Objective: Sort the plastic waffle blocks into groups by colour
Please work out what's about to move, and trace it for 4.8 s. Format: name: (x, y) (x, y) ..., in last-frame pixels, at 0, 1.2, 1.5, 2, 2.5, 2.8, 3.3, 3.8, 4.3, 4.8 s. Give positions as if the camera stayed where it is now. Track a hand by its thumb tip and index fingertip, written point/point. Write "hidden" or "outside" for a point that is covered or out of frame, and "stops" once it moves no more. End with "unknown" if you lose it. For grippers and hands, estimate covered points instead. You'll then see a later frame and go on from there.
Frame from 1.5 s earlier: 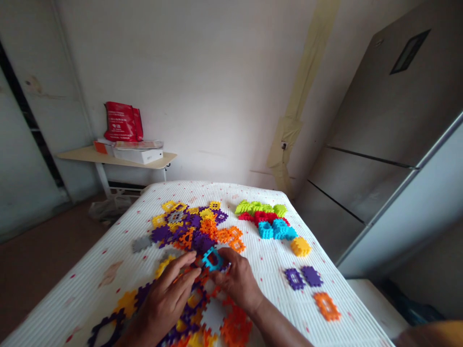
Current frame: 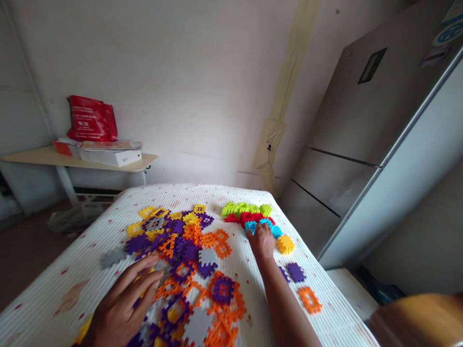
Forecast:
light blue open-frame waffle block: outside outside outside outside (117, 344) (135, 314) (161, 271) (181, 264) (238, 250) (236, 252)
left hand: (155, 286)/(162, 278) (109, 273)/(116, 269) (103, 288)/(105, 291) outside/(129, 325) (125, 341)/(134, 322) (132, 307)/(146, 301) (161, 263)/(163, 263) (183, 258)/(183, 261) (150, 253)/(149, 252) (112, 263)/(110, 262)
right hand: (252, 230)/(255, 231) (235, 237)/(233, 241) (228, 244)/(226, 248) (227, 244)/(226, 248) (228, 244)/(226, 248) (228, 244)/(226, 249) (227, 243)/(226, 249) (187, 266)/(187, 259) (242, 245)/(234, 242) (236, 256)/(242, 249)

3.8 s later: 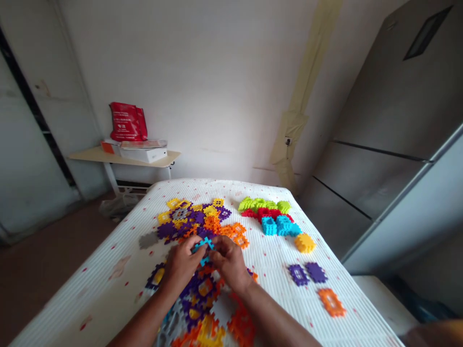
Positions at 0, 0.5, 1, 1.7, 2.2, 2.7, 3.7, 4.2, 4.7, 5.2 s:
light blue open-frame waffle block: (203, 251) (255, 243) (253, 245) (268, 224) (268, 222) hidden hidden hidden hidden hidden
light blue solid waffle block: (160, 306) (160, 306) (160, 306) (160, 306) (160, 306) (160, 306) (160, 306) (164, 306) (192, 260) (219, 252)
left hand: (205, 245)/(205, 248) (177, 238)/(176, 237) (149, 244)/(147, 242) (150, 245)/(150, 245) (152, 244)/(150, 246) (151, 245)/(151, 246) (157, 319)/(156, 298) (158, 302)/(156, 297) (187, 255)/(185, 249) (208, 256)/(209, 256)
right hand: (209, 253)/(209, 246) (260, 239)/(251, 235) (253, 249)/(259, 243) (267, 229)/(270, 224) (269, 225)/(271, 225) unknown

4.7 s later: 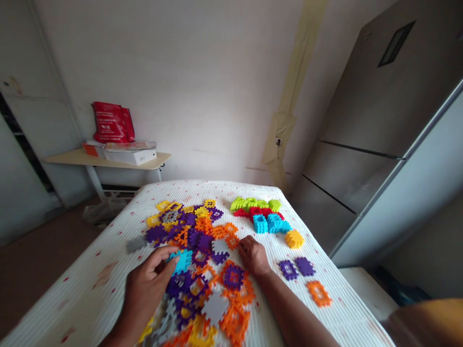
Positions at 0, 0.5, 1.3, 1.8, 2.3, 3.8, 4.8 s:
light blue solid waffle block: (181, 261) (209, 252) (225, 248) (291, 222) (286, 224) hidden hidden
pile of mixed-colour waffle blocks: (193, 270) (193, 270) (193, 270) (193, 270) (193, 270) (193, 270) (178, 275)
left hand: (177, 257)/(174, 251) (198, 257)/(200, 257) (203, 262)/(207, 253) (198, 263)/(201, 251) (197, 262)/(200, 251) (134, 251)/(132, 249) (145, 253)/(145, 250)
right hand: (241, 245)/(238, 250) (226, 250)/(225, 248) (235, 260)/(234, 241) (293, 224)/(295, 221) (287, 229)/(290, 223) (238, 320)/(231, 267) (207, 274)/(208, 252)

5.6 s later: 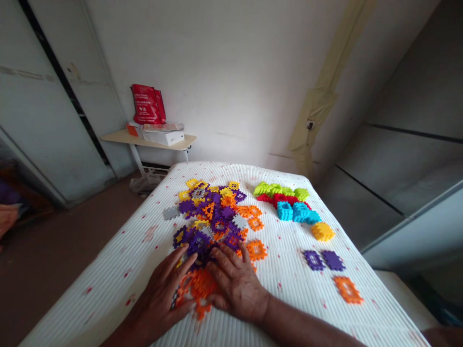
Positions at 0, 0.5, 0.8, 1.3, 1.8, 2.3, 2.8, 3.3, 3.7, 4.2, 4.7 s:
red waffle block: hidden hidden hidden hidden hidden (227, 206) (228, 207) (229, 204) (230, 201) (226, 221) (216, 232)
left hand: (189, 297)/(193, 258) (169, 239)/(174, 222) (181, 225)/(182, 216) (184, 225)/(185, 217) (182, 225)/(182, 218) (173, 218)/(169, 210) (176, 220)/(175, 213) (178, 223)/(179, 216) (177, 223)/(178, 217) (200, 222)/(202, 218) (214, 225)/(214, 225)
right hand: (208, 305)/(206, 267) (222, 217)/(224, 205) (202, 214)/(205, 204) (203, 215)/(204, 207) (190, 231)/(196, 223) (232, 194)/(224, 191) (228, 212)/(229, 204) (227, 212)/(227, 207) (235, 205)/(233, 201) (238, 225)/(229, 216) (230, 232)/(220, 226)

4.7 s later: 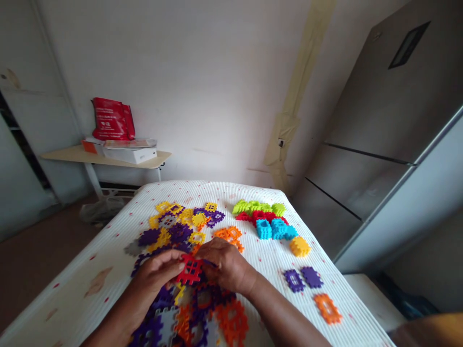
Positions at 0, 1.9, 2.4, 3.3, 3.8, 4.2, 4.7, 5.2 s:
purple open-frame waffle block: hidden hidden hidden hidden (198, 213) (199, 217) (199, 215) (210, 208)
right hand: (204, 266)/(193, 261) (274, 215)/(276, 210) (273, 215)/(274, 210) (260, 210)/(261, 204) (205, 224)/(196, 218) (210, 216)/(204, 218) (203, 219)/(197, 209) (201, 234)/(201, 224)

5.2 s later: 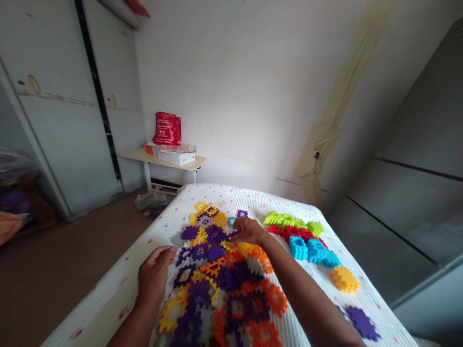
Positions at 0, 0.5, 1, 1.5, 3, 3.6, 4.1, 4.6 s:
light blue open-frame waffle block: (232, 222) (231, 221) (268, 252) (282, 269) (299, 243) hidden hidden hidden
left hand: (175, 247)/(174, 248) (174, 247)/(173, 248) (177, 248)/(174, 246) (178, 250)/(174, 248) (181, 251)/(179, 248) (183, 250)/(182, 250) (188, 254)/(188, 254) (192, 255)/(191, 256)
right hand: (234, 239)/(234, 229) (232, 227)/(229, 218) (268, 256)/(260, 242) (285, 275)/(286, 265) (300, 247)/(302, 242) (286, 242)/(283, 237) (277, 264)/(274, 259) (267, 266)/(263, 263)

